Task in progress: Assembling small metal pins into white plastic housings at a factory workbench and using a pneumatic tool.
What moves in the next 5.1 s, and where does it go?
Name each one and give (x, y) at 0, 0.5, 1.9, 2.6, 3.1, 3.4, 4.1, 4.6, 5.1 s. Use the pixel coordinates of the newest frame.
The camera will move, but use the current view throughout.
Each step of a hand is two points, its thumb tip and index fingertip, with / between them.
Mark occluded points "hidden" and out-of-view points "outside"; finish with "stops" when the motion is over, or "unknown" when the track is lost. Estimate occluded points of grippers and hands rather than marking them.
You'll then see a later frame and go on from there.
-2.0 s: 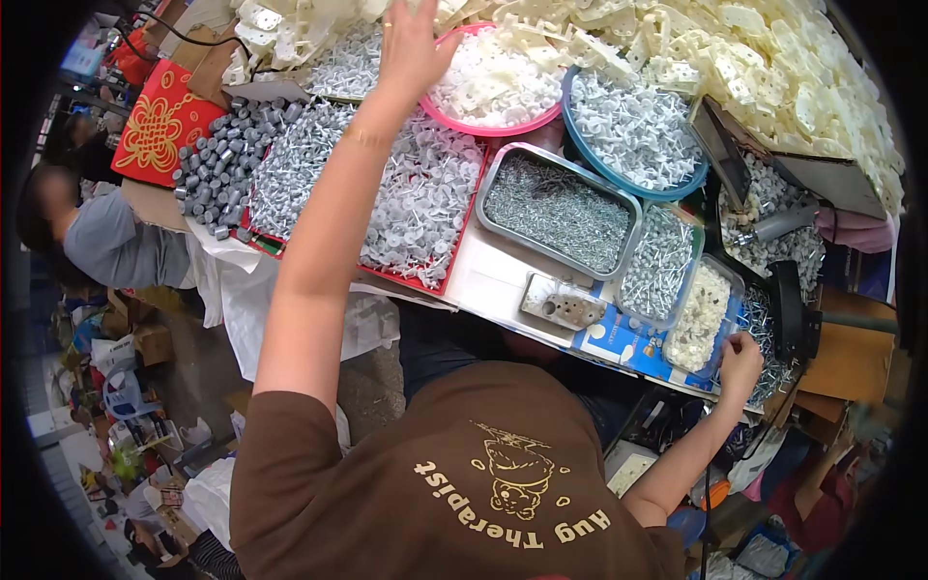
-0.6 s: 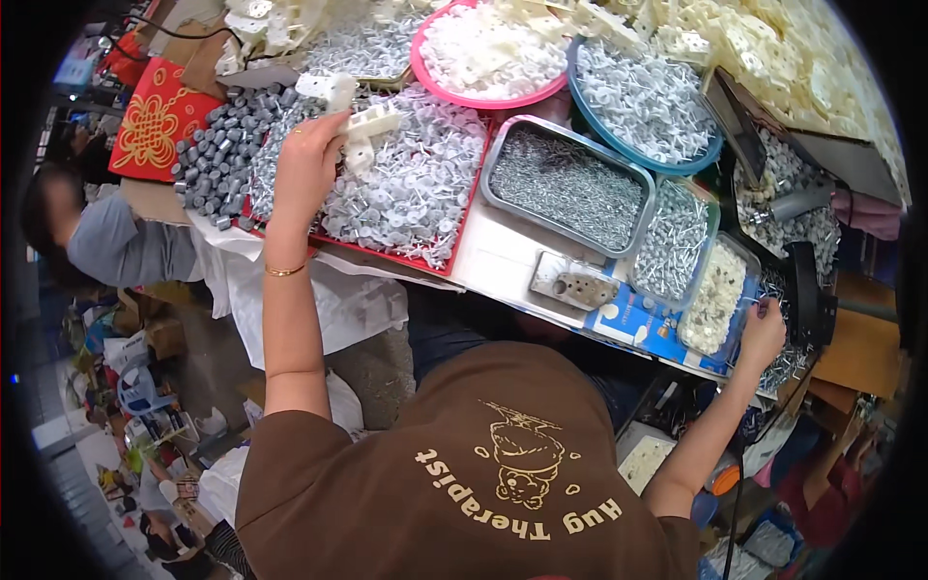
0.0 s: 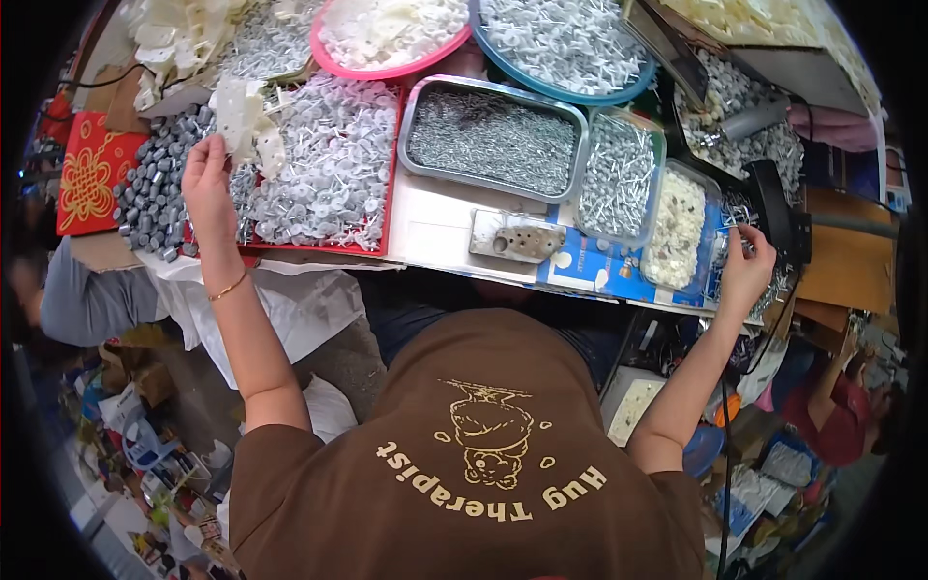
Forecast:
white plastic housing base: (232, 113) (472, 197) (542, 240) (547, 241) (545, 243) (536, 239) (529, 244) stops
bent metal rod: (734, 229) (747, 206) (584, 233) (566, 245) (544, 271) (532, 280) (544, 272) stops
small pinion on metal shaft: hidden hidden hidden hidden hidden hidden hidden (642, 203) (546, 224)
left hand: (217, 141)/(225, 138) (419, 224)/(424, 202) (502, 230)/(512, 215) (512, 234)/(520, 222) (511, 236)/(515, 226) (510, 235)/(511, 224) (328, 136)/(318, 136) (329, 134)/(324, 128) (310, 123)/(303, 127)
right hand: (737, 229)/(743, 228) (748, 218)/(752, 215) (622, 229)/(610, 241) (568, 253)/(576, 256) (546, 280)/(563, 271) (537, 281)/(555, 264) (626, 204)/(636, 206) (630, 205)/(643, 209) (556, 229)/(564, 227)

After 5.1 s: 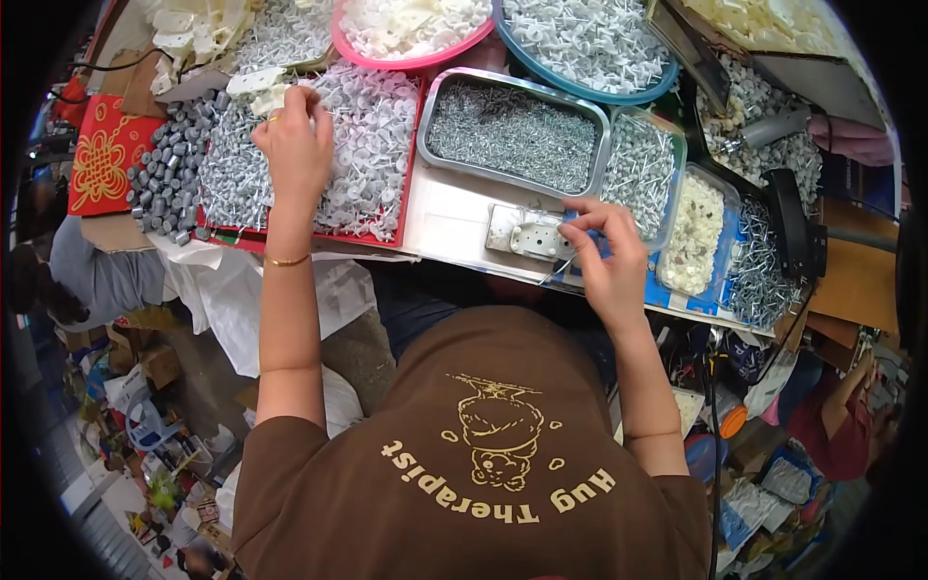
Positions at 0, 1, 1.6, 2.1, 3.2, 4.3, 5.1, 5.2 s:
pale gray gear with axle: hidden (600, 76) (611, 68) (548, 164) hidden hidden hidden hidden
small white plastic gear: hidden hidden (418, 26) (513, 170) (543, 229) hidden hidden hidden
thin steel pin: hidden hidden hidden hidden (549, 119) (575, 153) (566, 166) (573, 165)
left hand: (328, 109)/(321, 113) (530, 216)/(527, 207) (426, 40)/(416, 38) (489, 163)/(499, 159) (541, 234)/(531, 226) (534, 229)/(529, 222) (543, 240)/(543, 226) (544, 239)/(545, 218)
right hand: (573, 227)/(580, 226) (604, 70)/(621, 78) (620, 58)/(617, 60) (553, 154)/(558, 153) (544, 122)/(556, 123) (581, 168)/(580, 153) (573, 179)/(573, 163) (581, 180)/(582, 165)

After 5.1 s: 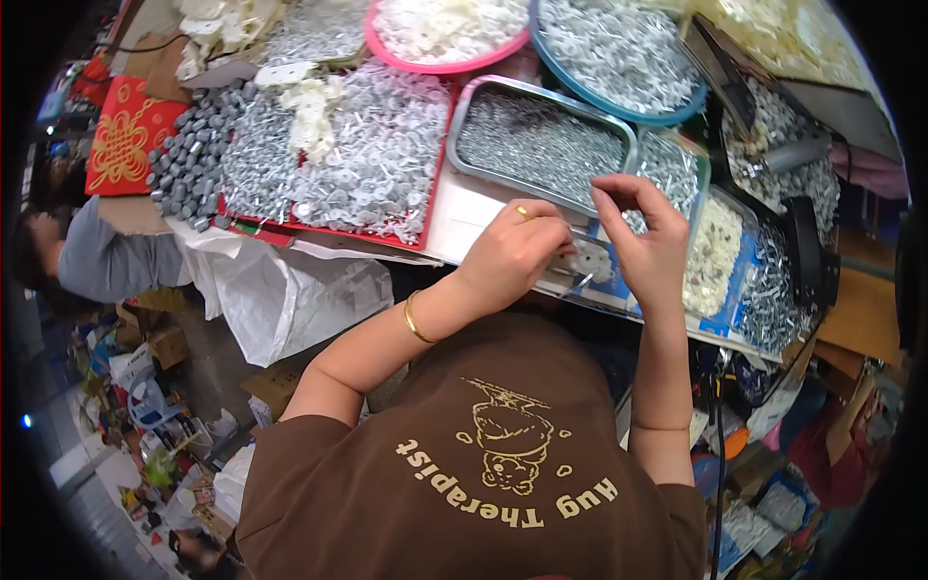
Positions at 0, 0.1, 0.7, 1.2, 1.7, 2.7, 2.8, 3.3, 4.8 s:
thin steel pin: (593, 183) (599, 182) (615, 196) (555, 194) hidden hidden hidden hidden hidden
pale gray stemmed gear: hidden hidden hidden (520, 169) (548, 219) hidden hidden hidden hidden
left hand: (565, 253)/(567, 240) (566, 253)/(569, 233) (363, 37)/(355, 31) (516, 180)/(508, 159) (545, 225)/(547, 214) (454, 215)/(451, 204) (262, 168)/(258, 159) (282, 159)/(278, 154) (525, 249)/(533, 243)
right hand: (598, 195)/(599, 180) (606, 197)/(608, 182) (621, 206)/(623, 194) (581, 192)/(578, 181) (563, 216)/(578, 196) (594, 242)/(595, 220) (716, 185)/(719, 173) (767, 170)/(769, 169) (572, 258)/(581, 250)

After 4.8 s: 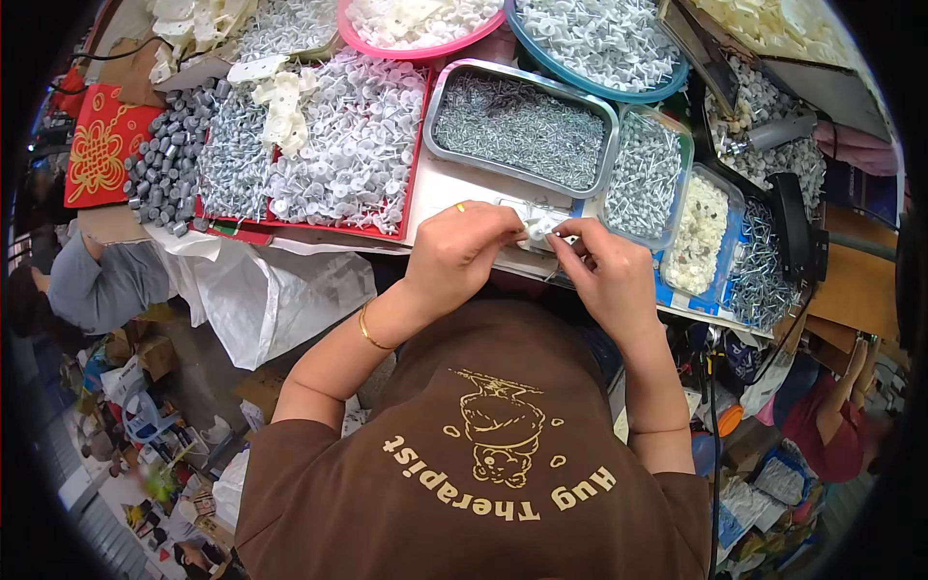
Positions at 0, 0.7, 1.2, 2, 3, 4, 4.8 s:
white perforated housing cover: hidden hidden hidden (696, 194) (651, 231) (545, 233) (550, 237)
gray metal flywheel: hidden hidden hidden (194, 144) (555, 240) hidden hidden
left hand: (505, 234)/(514, 227) (505, 230)/(491, 203) (194, 160)/(185, 170) (198, 143)/(181, 150) (570, 257)/(587, 211) (509, 243)/(508, 229) (528, 260)/(533, 221)
right hand: (555, 241)/(563, 232) outside (647, 5)/outside (688, 221)/(698, 180) (628, 228)/(626, 217) (547, 255)/(559, 215) (576, 261)/(580, 220)

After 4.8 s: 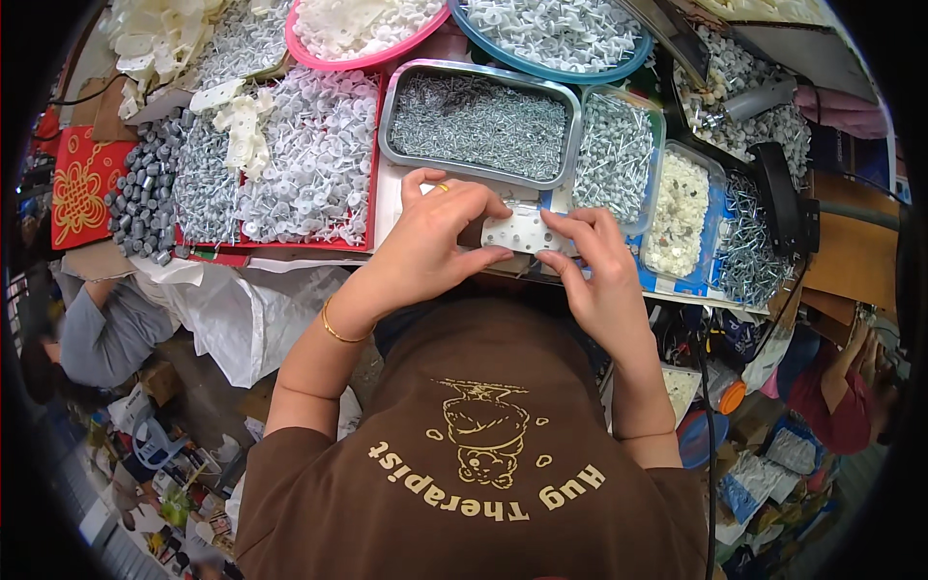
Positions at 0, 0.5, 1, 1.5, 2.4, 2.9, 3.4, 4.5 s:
left hand: (498, 258)/(500, 217) (507, 258)/(510, 214) (494, 251)/(511, 209) (490, 246)/(511, 209) (496, 246)/(499, 212) (495, 246)/(508, 205) (464, 138)/(456, 135) (496, 220)/(482, 220)
right hand: (548, 254)/(547, 212) (551, 253)/(550, 212) (546, 253)/(546, 212) (520, 292)/(539, 262) (620, 227)/(621, 223) (659, 238)/(668, 239) (645, 250)/(655, 242) (534, 159)/(544, 151)

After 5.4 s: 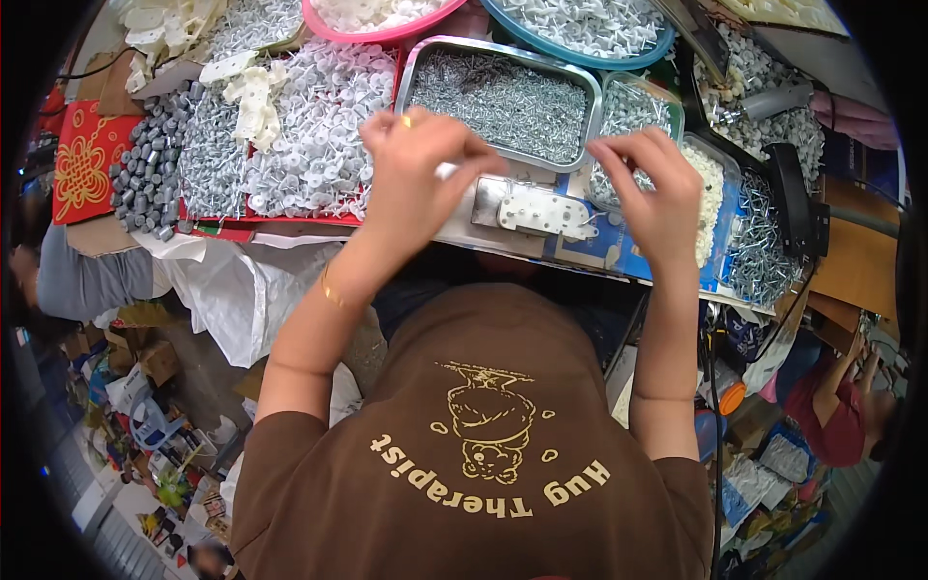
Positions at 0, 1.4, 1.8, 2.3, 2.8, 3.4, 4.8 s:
white perforated housing cover: (545, 213) (545, 213) (545, 213) (545, 213) (559, 216) (575, 219) hidden
gray powered screwdriver: (776, 100) (786, 108) (790, 100) (823, 183) (759, 277) (775, 285) (562, 233)
left hand: (500, 169)/(484, 165) (505, 134)/(511, 129) (509, 128)/(497, 126) (519, 160)/(524, 151) (578, 252)/(565, 242) (573, 238)/(576, 202) (521, 237)/(518, 198)
right hand: (586, 161)/(593, 151) (763, 93)/(798, 90) (762, 87)/(816, 98) (825, 147)/(801, 126) (768, 315)/(650, 193) (755, 281)/(654, 188) (488, 259)/(502, 210)

